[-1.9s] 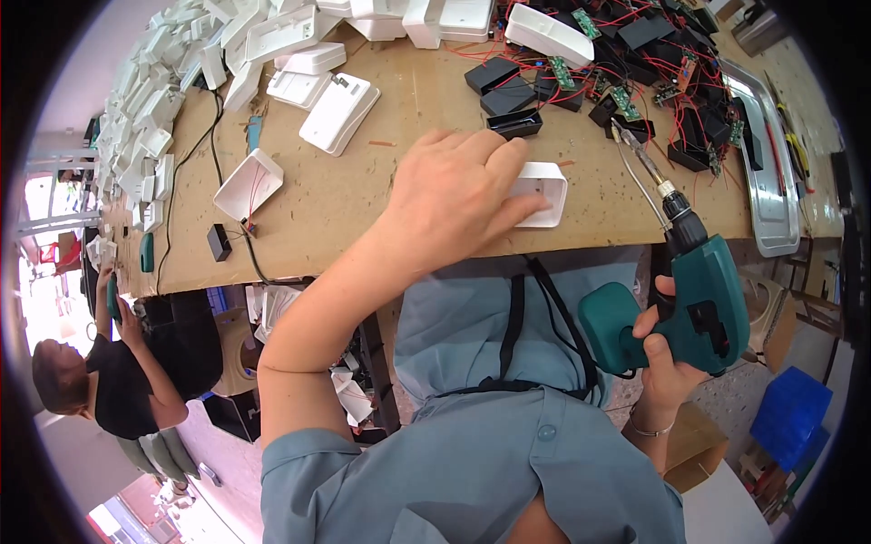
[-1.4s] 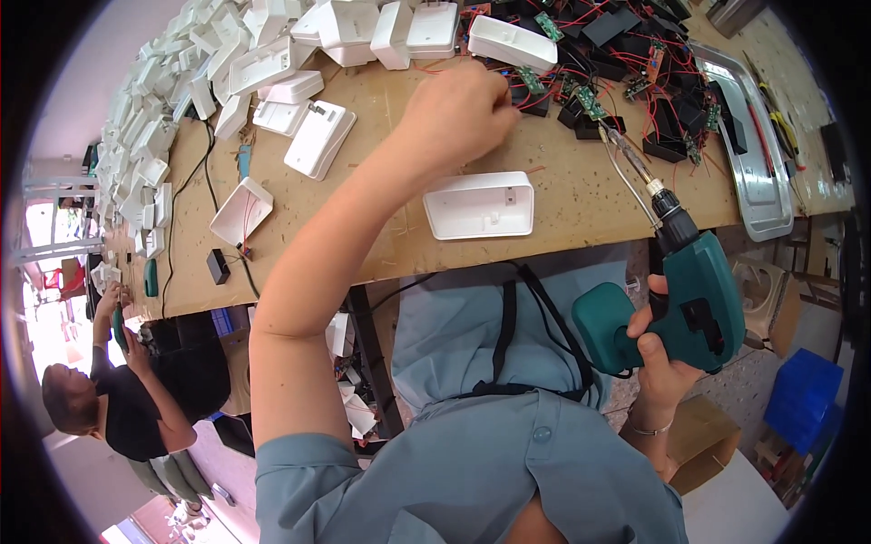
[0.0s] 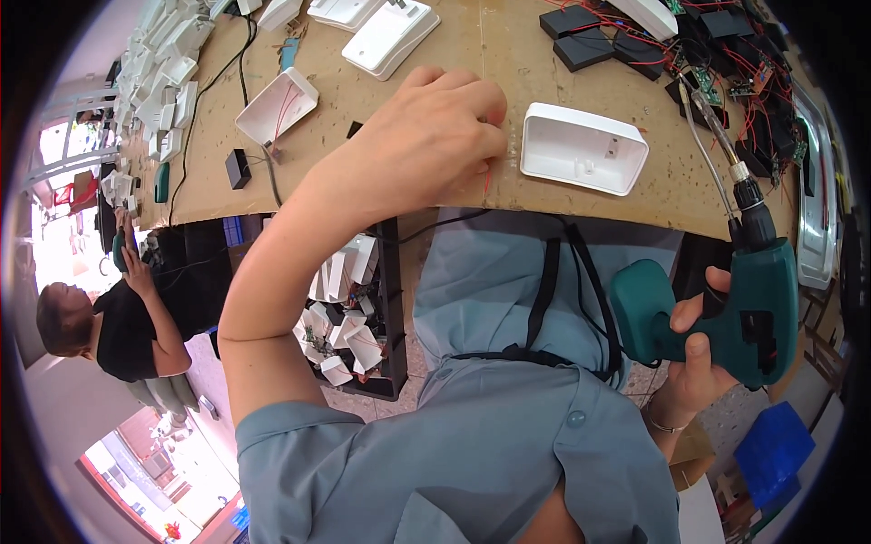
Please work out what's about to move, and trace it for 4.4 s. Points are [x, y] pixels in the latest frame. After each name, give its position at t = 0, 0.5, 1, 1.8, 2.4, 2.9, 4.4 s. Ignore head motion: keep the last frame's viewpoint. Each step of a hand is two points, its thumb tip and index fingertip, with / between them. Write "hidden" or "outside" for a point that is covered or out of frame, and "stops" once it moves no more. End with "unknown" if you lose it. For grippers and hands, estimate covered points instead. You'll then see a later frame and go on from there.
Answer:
teal soldering gun: [755, 310] [745, 284] [715, 192] [714, 175] [753, 249] [717, 334] [704, 308]
white plastic case: [582, 150] [582, 150] [582, 150] [582, 150] [596, 133] [604, 129] [607, 127]
black battery holder with wired circuit board: [357, 131] [364, 133] [424, 154] [445, 164] [445, 173] [451, 173] [458, 172]
left hand: [476, 156]/[494, 140] [480, 164]/[493, 154] [579, 190]/[591, 182] [601, 199]/[602, 196] [588, 150]/[587, 146] [617, 112]/[613, 103] [627, 126]/[626, 122]
right hand: [699, 330]/[749, 269] [699, 335]/[726, 251] [696, 240]/[685, 158] [697, 219]/[680, 150] [710, 296]/[723, 212] [650, 360]/[693, 300] [640, 345]/[667, 310]

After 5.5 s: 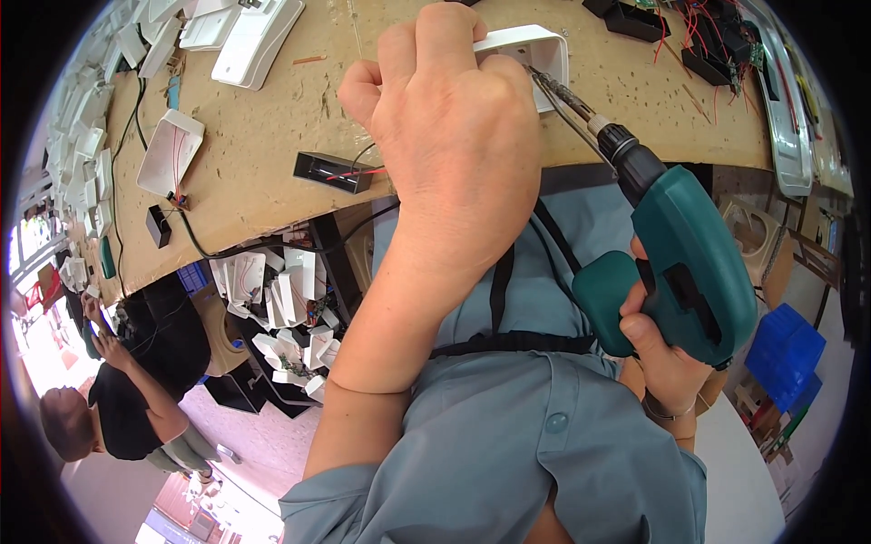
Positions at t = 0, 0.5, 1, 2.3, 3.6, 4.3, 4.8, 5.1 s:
teal soldering gun: [691, 261] [689, 261] [725, 291] [716, 220] [715, 187] [699, 135] [691, 316] [673, 294]
white plastic case: [514, 58] [512, 57] [500, 63] [475, 88] [475, 88] [508, 88] stops
left hand: [540, 67]/[535, 53] [544, 77]/[541, 59] [509, 102]/[504, 79] [455, 180]/[442, 135] [482, 123]/[497, 109] [481, 91]/[483, 95] [482, 95]/[475, 93] [480, 96]/[476, 92]
right hand: [619, 315]/[638, 288] [616, 326]/[647, 268] [643, 338]/[689, 246] [653, 299]/[673, 178] [674, 268]/[674, 154] [674, 208]/[653, 101] [616, 354]/[656, 281] [603, 327]/[621, 308]

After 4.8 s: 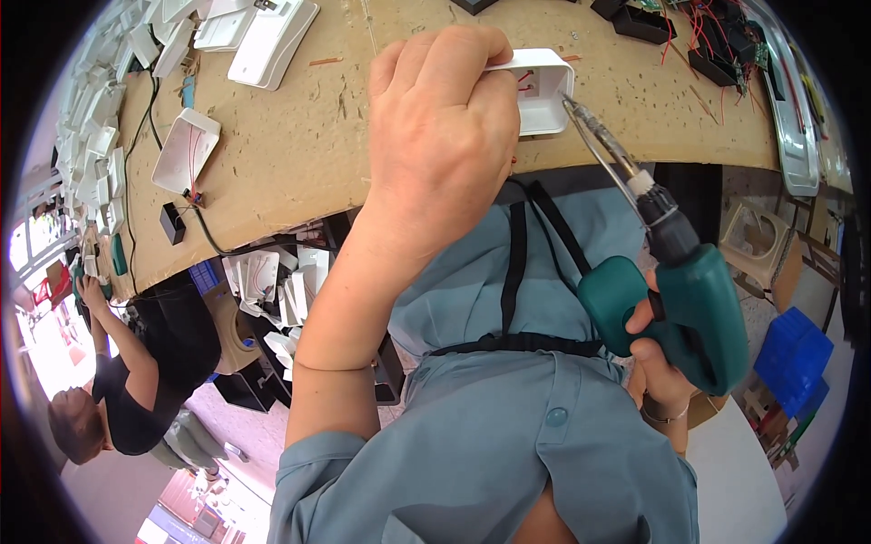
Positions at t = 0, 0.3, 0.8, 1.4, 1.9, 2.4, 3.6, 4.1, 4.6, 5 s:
teal soldering gun: [700, 316] [682, 294] [686, 284] [691, 279] [686, 282] [684, 285] [686, 283] [689, 276] [688, 279] [695, 302]
right hand: [626, 353]/[665, 281] [614, 325]/[631, 307] [618, 331]/[642, 263] [616, 322]/[646, 280] [608, 333]/[638, 273] [608, 327]/[624, 310] [607, 333]/[632, 277] [613, 330]/[644, 265] [612, 325]/[631, 304] [616, 340]/[642, 301]

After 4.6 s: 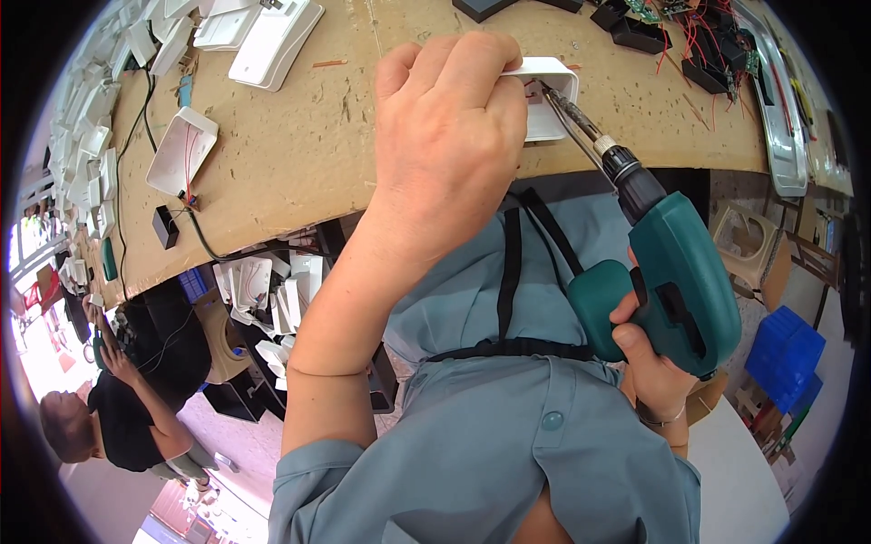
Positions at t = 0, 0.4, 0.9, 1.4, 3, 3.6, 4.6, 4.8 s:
teal soldering gun: [683, 280] [691, 302] [723, 318] [725, 308] [754, 282] [772, 289] [788, 261] [771, 212]
white plastic case: [530, 97] [529, 97] [524, 106] [240, 205] [175, 137] stops
white plastic case: [276, 45] [276, 45] [276, 45] [276, 45] [585, 91] stops
black battery holder with wired circuit board: hidden hidden hidden [365, 268] [180, 233] stops
right hand: [611, 327]/[629, 306] [614, 342]/[639, 303] [644, 356]/[676, 271] [657, 349]/[702, 260] [703, 309]/[737, 245] [729, 310]/[757, 252] [751, 291]/[769, 225] [748, 268]/[736, 179]

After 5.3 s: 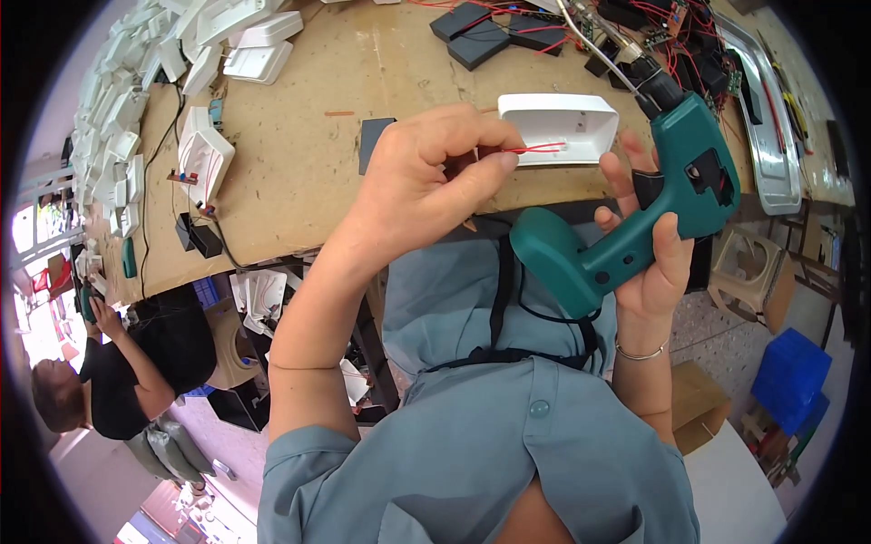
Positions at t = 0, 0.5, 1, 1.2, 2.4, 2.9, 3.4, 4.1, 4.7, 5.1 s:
teal soldering gun: [693, 166] [688, 163] [686, 156] [684, 153] [742, 285] [686, 333] [669, 322] [666, 298] stops
black battery holder with wired circuit board: [377, 144] [398, 153] [399, 151] [402, 152] [418, 158] stops
left hand: [497, 162]/[511, 152] [534, 162]/[542, 156] [543, 176]/[540, 167] [550, 195]/[553, 184] [569, 172]/[571, 164] [560, 136]/[555, 127] [557, 135]/[555, 126] [557, 135]/[556, 126] [565, 138]/[566, 129] [558, 133]/[558, 124]
right hand: [675, 214]/[656, 140] [671, 208]/[659, 142] [673, 200]/[650, 135] [667, 195]/[653, 138] [694, 333]/[718, 248] [621, 364]/[655, 301] [606, 345]/[620, 333] [602, 339]/[624, 294] [603, 345]/[618, 306] [604, 348]/[629, 292]

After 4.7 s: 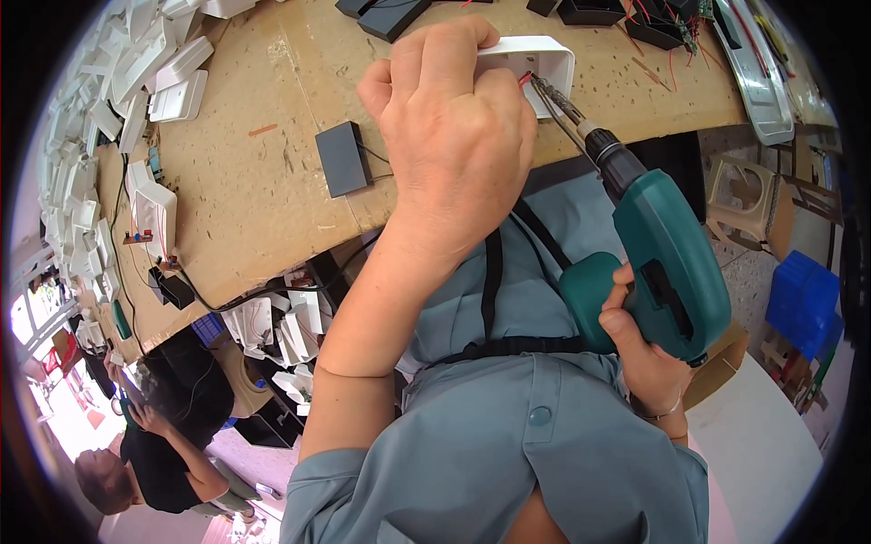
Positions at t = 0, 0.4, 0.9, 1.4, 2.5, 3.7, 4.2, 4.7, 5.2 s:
teal soldering gun: [671, 261] [673, 263] [674, 271] [671, 266] [732, 277] [674, 112] [668, 95] [691, 105] [712, 278]
white plastic case: [519, 71] [520, 71] [519, 73] [519, 74] [518, 72] [498, 68] [498, 68] [498, 68] [514, 68]
left hand: [515, 93]/[513, 82] [506, 90]/[504, 79] [514, 93]/[512, 82] [506, 91]/[504, 80] [511, 91]/[504, 78] [497, 138]/[506, 113] [507, 128]/[529, 100] [517, 110]/[522, 94] [500, 73]/[499, 63]
right hand: [604, 322]/[615, 276] [606, 326]/[625, 259] [603, 321]/[617, 304] [598, 315]/[614, 301] [657, 336]/[684, 231] [666, 181]/[622, 88] [661, 156]/[619, 78] [683, 173]/[649, 87] [643, 329]/[678, 247]

